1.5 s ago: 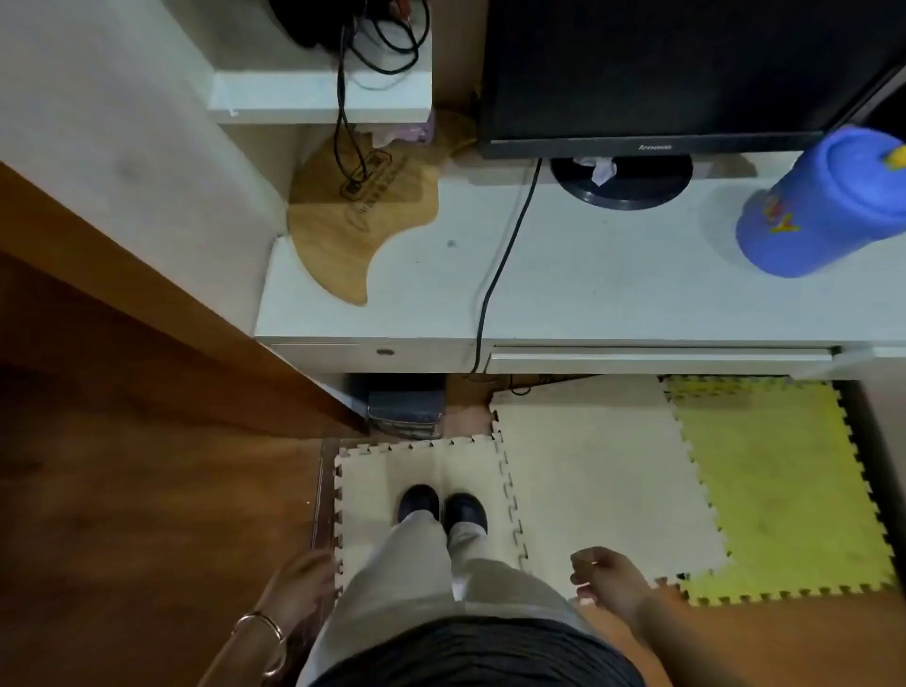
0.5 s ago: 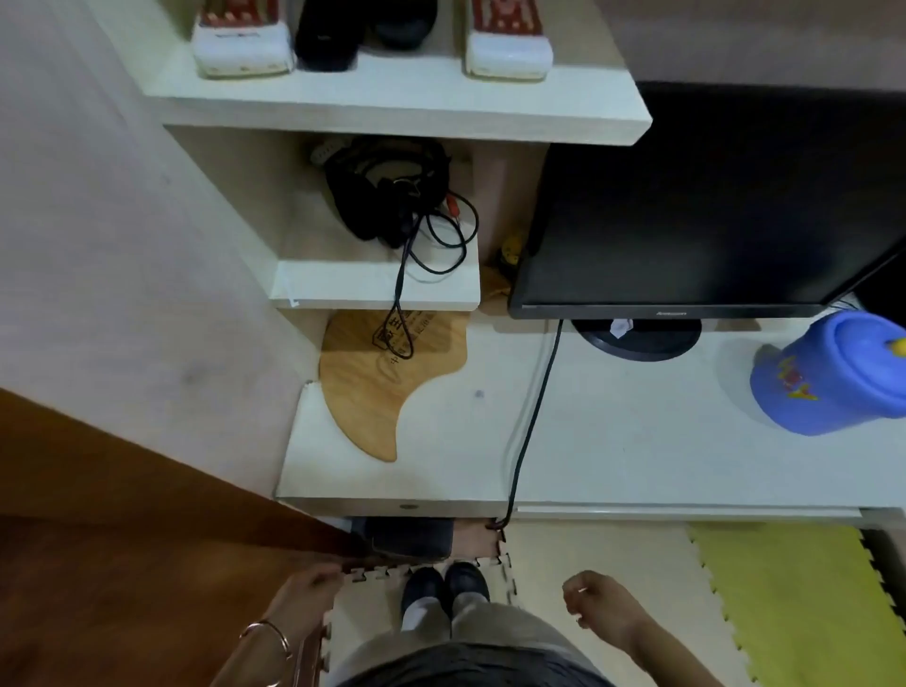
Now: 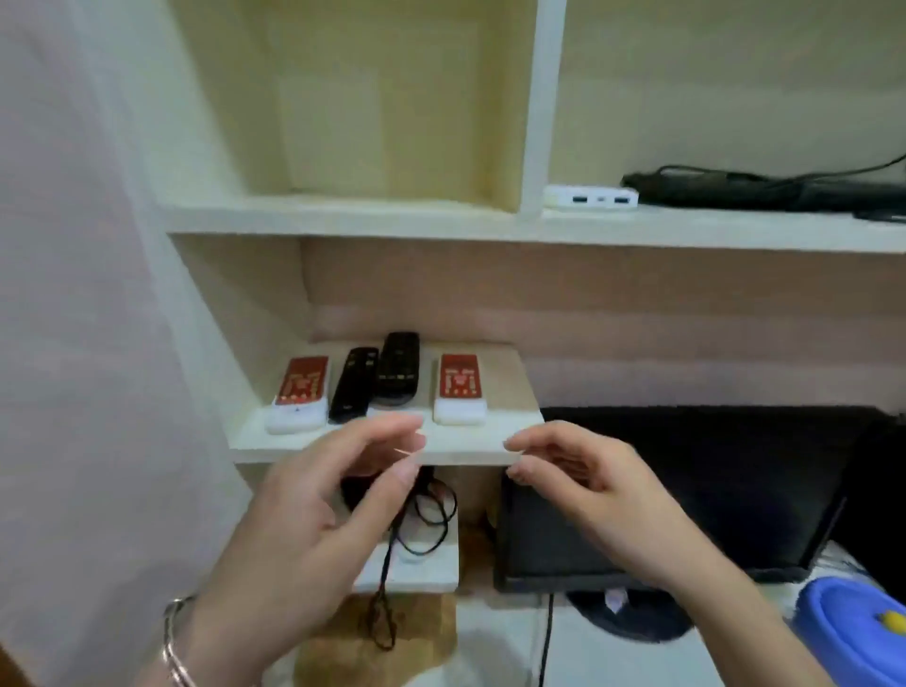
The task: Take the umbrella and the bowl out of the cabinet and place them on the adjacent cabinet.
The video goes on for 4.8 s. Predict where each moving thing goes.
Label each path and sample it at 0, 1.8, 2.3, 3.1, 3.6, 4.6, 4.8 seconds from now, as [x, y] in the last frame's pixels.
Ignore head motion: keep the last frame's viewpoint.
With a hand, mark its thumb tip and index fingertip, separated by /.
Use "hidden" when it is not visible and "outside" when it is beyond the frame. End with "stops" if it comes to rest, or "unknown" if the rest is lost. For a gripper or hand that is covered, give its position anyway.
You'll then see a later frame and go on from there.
folded beige umbrella with black stripes: hidden hidden outside outside outside hidden [843, 468]

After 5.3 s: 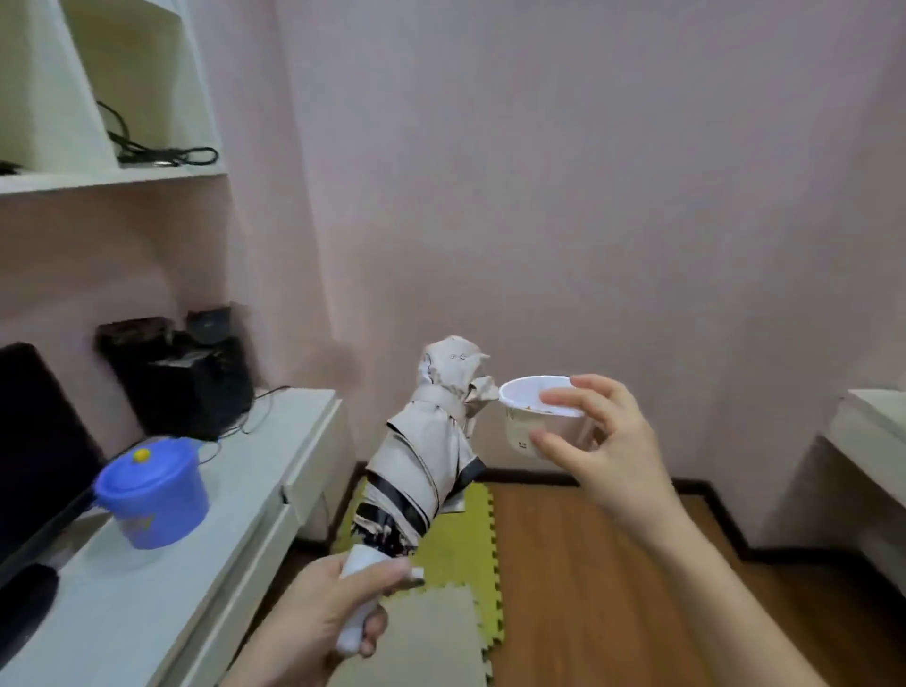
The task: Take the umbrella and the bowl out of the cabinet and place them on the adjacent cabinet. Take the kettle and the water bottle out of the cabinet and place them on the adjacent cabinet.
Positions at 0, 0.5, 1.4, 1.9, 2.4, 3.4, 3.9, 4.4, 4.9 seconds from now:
folded beige umbrella with black stripes: [420, 460] [697, 448] [884, 418] outside outside outside outside outside hidden
small white lidded bowl: [545, 415] outside outside outside outside outside outside outside hidden
left hand: [422, 612]/[408, 597] [700, 524]/[698, 519] [861, 429]/[858, 434] [903, 401]/[887, 411] [897, 401]/[885, 400] outside outside [893, 435]/[896, 441] [794, 518]/[789, 511]
right hand: [527, 433]/[534, 404] [901, 533]/outside outside outside outside outside outside [903, 486]/outside [642, 517]/[643, 516]

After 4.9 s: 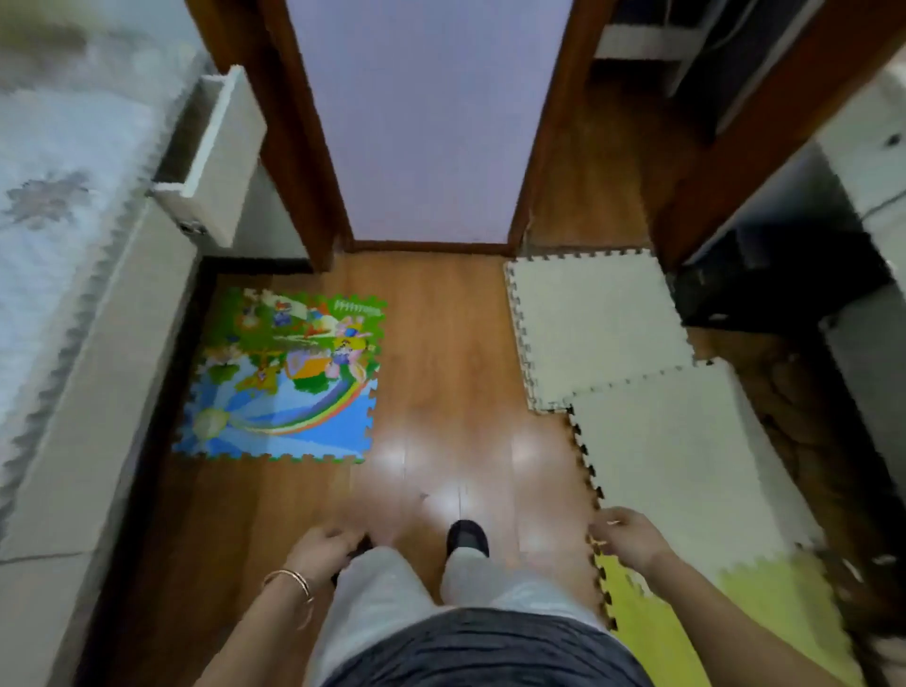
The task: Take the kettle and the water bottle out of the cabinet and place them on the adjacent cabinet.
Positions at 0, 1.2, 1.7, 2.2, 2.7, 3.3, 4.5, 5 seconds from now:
left hand: [370, 528]/[364, 548] [797, 430]/[782, 429] outside outside unknown
right hand: [591, 536]/[593, 534] outside outside unknown

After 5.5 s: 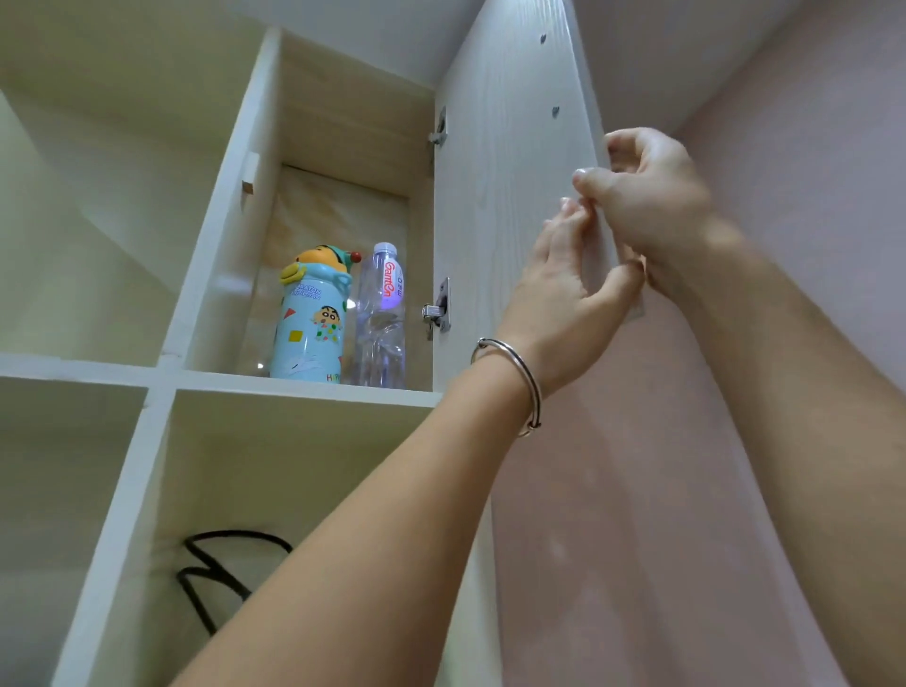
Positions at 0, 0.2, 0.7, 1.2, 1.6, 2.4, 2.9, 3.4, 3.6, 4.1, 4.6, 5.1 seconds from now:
white cabinet door: [517, 177] [509, 164] [506, 211] [506, 211] [506, 211] hidden hidden hidden hidden hidden hidden hidden
left hand: [638, 252]/[586, 194] [620, 256]/[581, 203] [366, 340]/[366, 342] [339, 357]/[271, 307] [356, 345]/[306, 318] unknown
right hand: [575, 172]/[578, 147] [563, 188]/[563, 142] [404, 234]/[381, 221] [348, 340]/[400, 303] [344, 334]/[410, 286] [117, 402]/[285, 300] unknown

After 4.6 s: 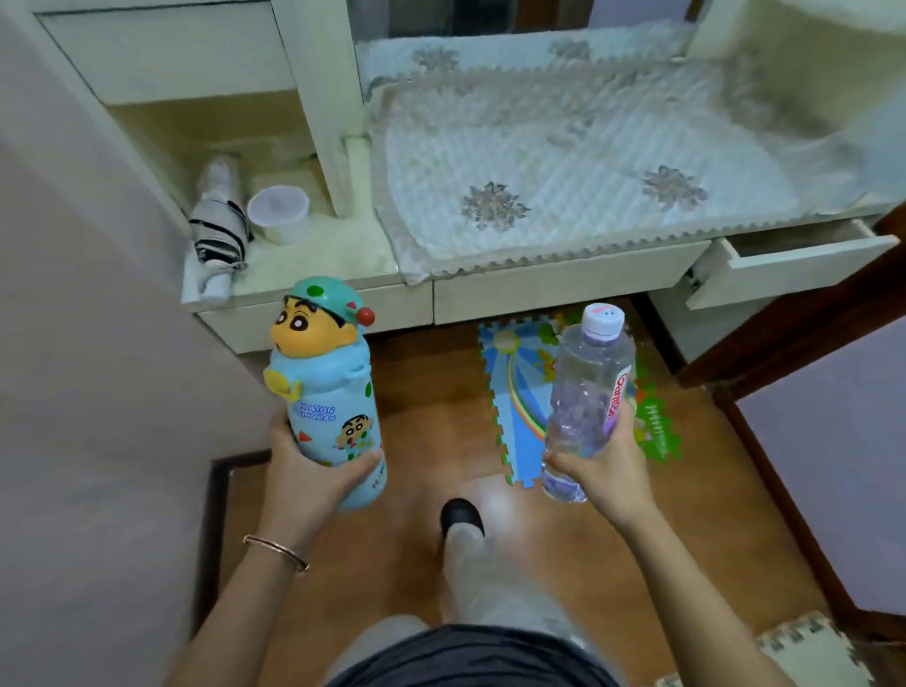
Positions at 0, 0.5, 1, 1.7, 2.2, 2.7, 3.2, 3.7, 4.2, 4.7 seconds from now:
blue cartoon character kettle: [327, 392] [311, 234] [310, 226] [312, 209] [283, 219] [293, 221] stops
clear plastic water bottle: [586, 404] [475, 221] [380, 195] [377, 185] [378, 184] [355, 181] [356, 178] [362, 179] [352, 180] [352, 180]
left hand: [380, 456]/[324, 412] [361, 262]/[298, 231] [338, 228]/[306, 209] [354, 206]/[292, 201] [322, 215]/[264, 205] [319, 229]/[261, 211] [321, 234]/[271, 210] [328, 227]/[266, 205] [309, 272]/[304, 271] [357, 393]/[356, 392]
right hand: [548, 460]/[580, 406] [441, 259]/[463, 223] [355, 221]/[363, 170] [353, 202]/[359, 169] [350, 203]/[364, 166] [321, 198]/[348, 163] [336, 202]/[357, 161] [339, 202]/[361, 162] [395, 218]/[402, 210] [475, 527]/[483, 531]

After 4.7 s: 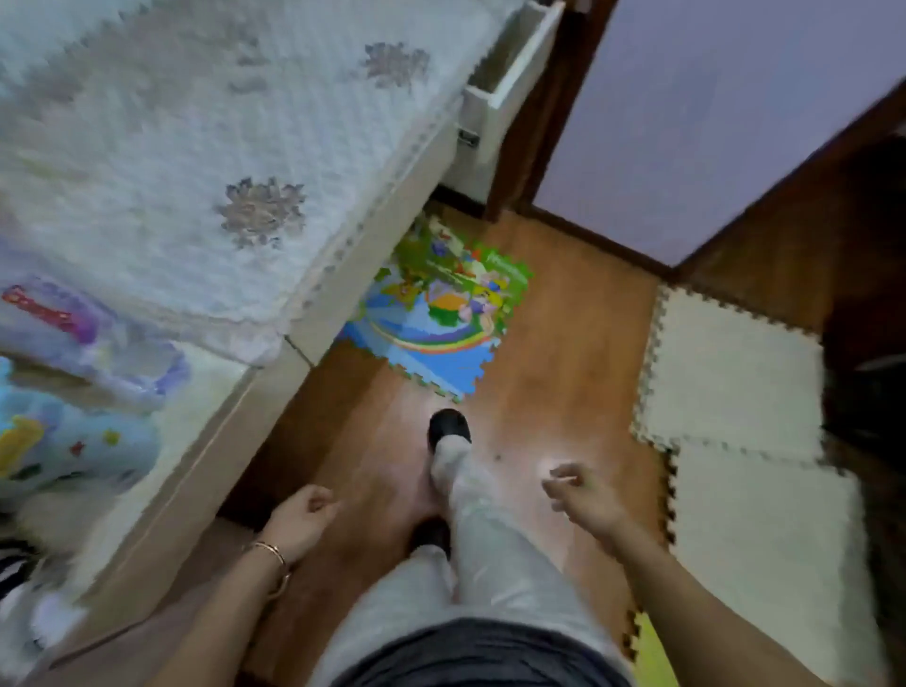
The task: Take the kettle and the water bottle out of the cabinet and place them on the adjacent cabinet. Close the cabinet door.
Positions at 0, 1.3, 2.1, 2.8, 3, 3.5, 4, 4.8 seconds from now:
left hand: [343, 506]/[336, 503] outside unknown
right hand: [549, 487]/[552, 482] outside unknown

